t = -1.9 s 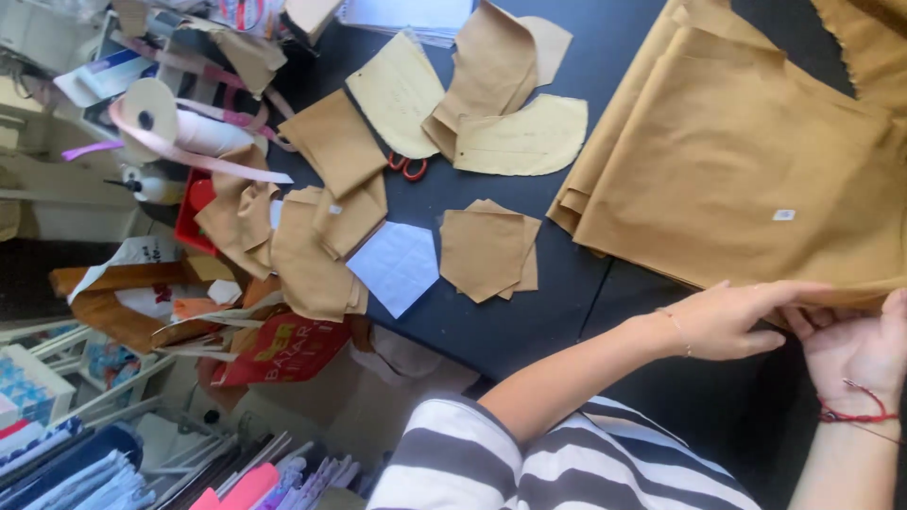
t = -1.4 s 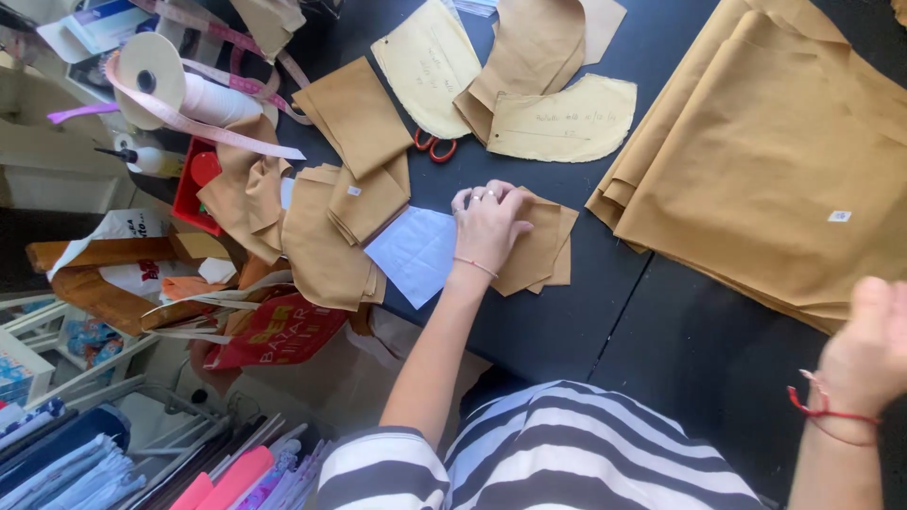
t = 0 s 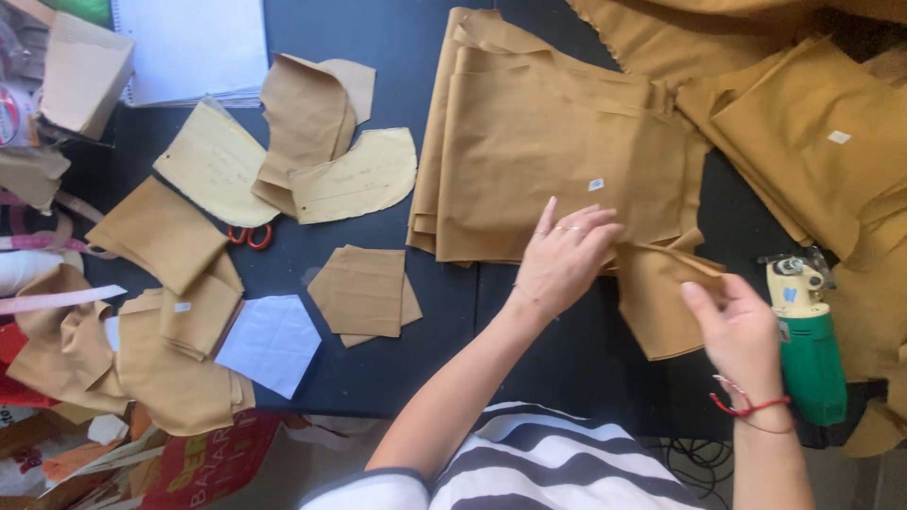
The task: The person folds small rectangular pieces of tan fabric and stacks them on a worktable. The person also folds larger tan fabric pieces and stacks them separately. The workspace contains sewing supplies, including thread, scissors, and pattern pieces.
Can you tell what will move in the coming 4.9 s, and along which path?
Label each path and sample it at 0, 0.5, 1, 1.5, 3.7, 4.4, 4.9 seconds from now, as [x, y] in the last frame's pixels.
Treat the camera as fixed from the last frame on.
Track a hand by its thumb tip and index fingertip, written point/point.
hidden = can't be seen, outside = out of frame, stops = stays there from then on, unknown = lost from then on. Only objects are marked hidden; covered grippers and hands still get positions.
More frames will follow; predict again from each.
large tan fabric panel with sticker: [560, 159] [560, 159] [540, 130] [551, 141] [525, 140] stops
tan pentagon pocket piece: [666, 297] [853, 281] [858, 254] hidden hidden hidden hidden
curved tan fabric piece: hidden hidden hidden hidden hidden [462, 273] [504, 300]
rounded tan pocket lining: [170, 380] [170, 380] [170, 380] [170, 380] [170, 380] [160, 372] [122, 388]
left hand: [605, 241]/[618, 231] [659, 252]/[652, 252] [510, 169]/[524, 148] [596, 176]/[601, 184] [257, 320]/[270, 320] [217, 340]/[216, 334] [147, 402]/[165, 398]
right hand: [687, 289]/[689, 276] [884, 304]/[897, 272] [893, 274]/outside [655, 220]/[625, 197] unknown

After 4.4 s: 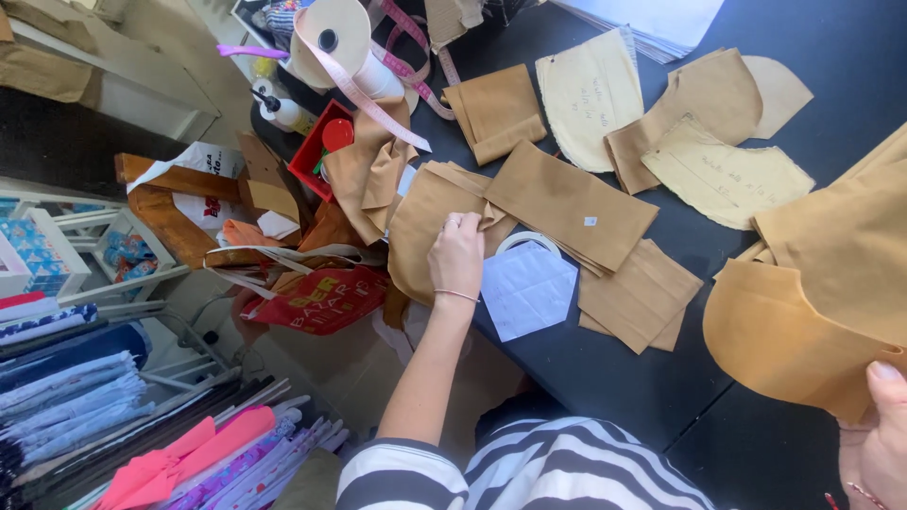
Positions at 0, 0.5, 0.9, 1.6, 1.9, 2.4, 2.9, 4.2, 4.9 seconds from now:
large tan fabric panel with sticker: [848, 241] [848, 241] [848, 241] [858, 213] [814, 180] outside outside outside outside
curved tan fabric piece: [794, 343] [805, 395] [861, 461] outside hidden hidden hidden hidden hidden
rounded tan pocket lining: [428, 229] [474, 240] [890, 414] outside outside hidden hidden hidden hidden
left hand: [473, 233]/[476, 228] [477, 264]/[479, 267] [797, 383]/[820, 364] outside/[901, 301] outside outside/[906, 237] [896, 309]/outside outside outside
right hand: [879, 367]/[882, 318] [847, 419]/[858, 396] outside outside outside outside outside outside unknown

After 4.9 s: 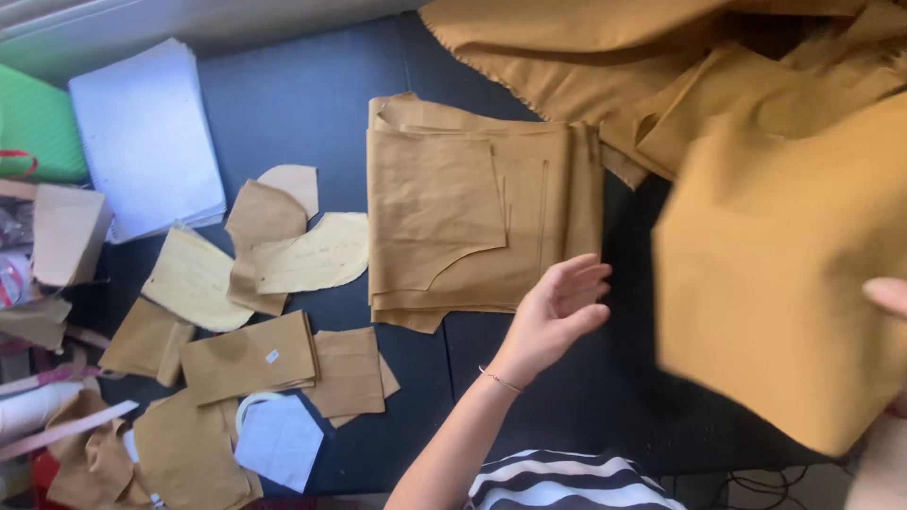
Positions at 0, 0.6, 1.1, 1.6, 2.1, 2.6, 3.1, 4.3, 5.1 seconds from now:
large tan fabric panel with sticker: [637, 224] [721, 205] stops
folded tan fabric panel bundle: [475, 213] [474, 206] [490, 203] [661, 298] [561, 362] [552, 350] [542, 377] [471, 477] [527, 374]
left hand: [598, 305]/[589, 265] [408, 229]/[396, 239] [431, 254]/[415, 212] [650, 416]/[674, 340] [476, 413]/[452, 353] [557, 372]/[558, 345] [353, 358]/[337, 348] [445, 402]/[435, 403] [332, 350]/[331, 336]

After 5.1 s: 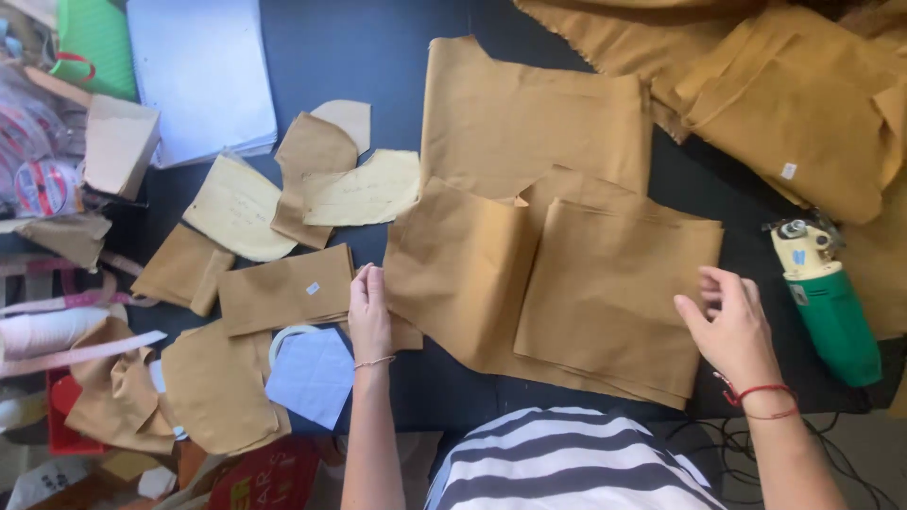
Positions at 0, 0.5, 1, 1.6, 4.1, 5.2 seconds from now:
folded tan fabric panel bundle: [588, 290] [626, 299] [612, 292] [556, 190] stops
large folded tan fabric panel: [536, 125] [536, 125] [536, 129] [546, 81] [549, 283] [549, 283]
folded tan fabric strip: [183, 269] [183, 269] [183, 269] [183, 269] [172, 251] [592, 304]
left hand: [383, 274]/[376, 267] [602, 305]/[602, 261] [436, 183]/[439, 170] [508, 72]/[502, 73] [207, 269]/[192, 271] [302, 224]/[269, 214]
right hand: [677, 307]/[698, 276] [702, 308]/[696, 314] [718, 286]/[702, 296] [733, 282]/[708, 302] unknown

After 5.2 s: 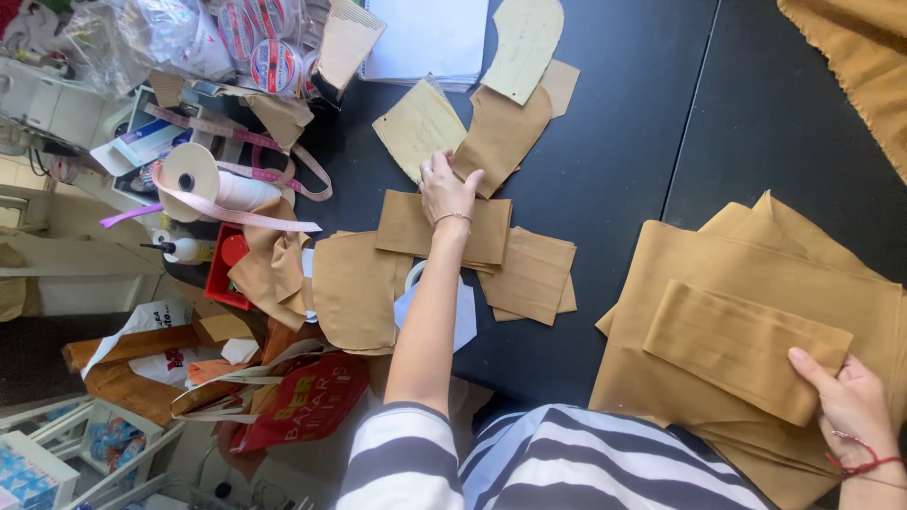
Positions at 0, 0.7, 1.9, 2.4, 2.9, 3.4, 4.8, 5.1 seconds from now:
folded tan fabric strip: [745, 350] [745, 351] [773, 313] [703, 302] [703, 302] [822, 343] hidden hidden
curved tan fabric piece: hidden hidden [757, 357] [722, 353] [726, 353] [787, 367] hidden hidden
rounded tan pocket lining: [354, 292] [354, 292] [354, 292] [354, 292] [347, 279] [734, 381] [729, 332] [729, 332]
left hand: [477, 174]/[451, 155] [474, 175]/[454, 161] [691, 303]/[685, 292] [383, 324]/[373, 300] [346, 309]/[346, 303] [683, 327]/[700, 321] [517, 291]/[517, 282] [525, 285]/[518, 277]
right hand: [796, 356]/[803, 344] [799, 356]/[804, 343] [867, 350]/[793, 330] unknown

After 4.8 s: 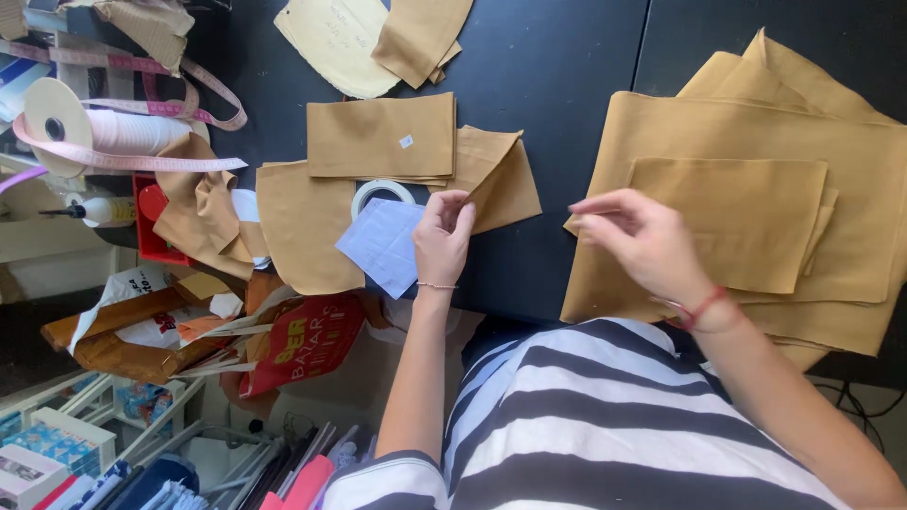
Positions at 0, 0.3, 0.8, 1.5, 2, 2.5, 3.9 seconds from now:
large folded tan fabric panel: [737, 198] [737, 198] [737, 198] [737, 198] [737, 198] [718, 212] [745, 229]
rounded tan pocket lining: [726, 227] [726, 227] [726, 227] [726, 227] outside outside hidden
tan pentagon pocket piece: [485, 167] [481, 173] [490, 174] [750, 213] outside outside hidden
tan pentagon pocket piece: hidden [460, 155] [465, 168] [456, 173] stops
left hand: [471, 206]/[470, 196] [479, 198]/[472, 189] [454, 181]/[460, 180] [614, 234]/[626, 226] [843, 317]/[884, 274] [770, 235]/[820, 197] [670, 244]/[652, 237]
right hand: [587, 218]/[584, 201] [485, 197]/[486, 181] [493, 189]/[505, 181] [803, 238]/[858, 218] outside outside outside

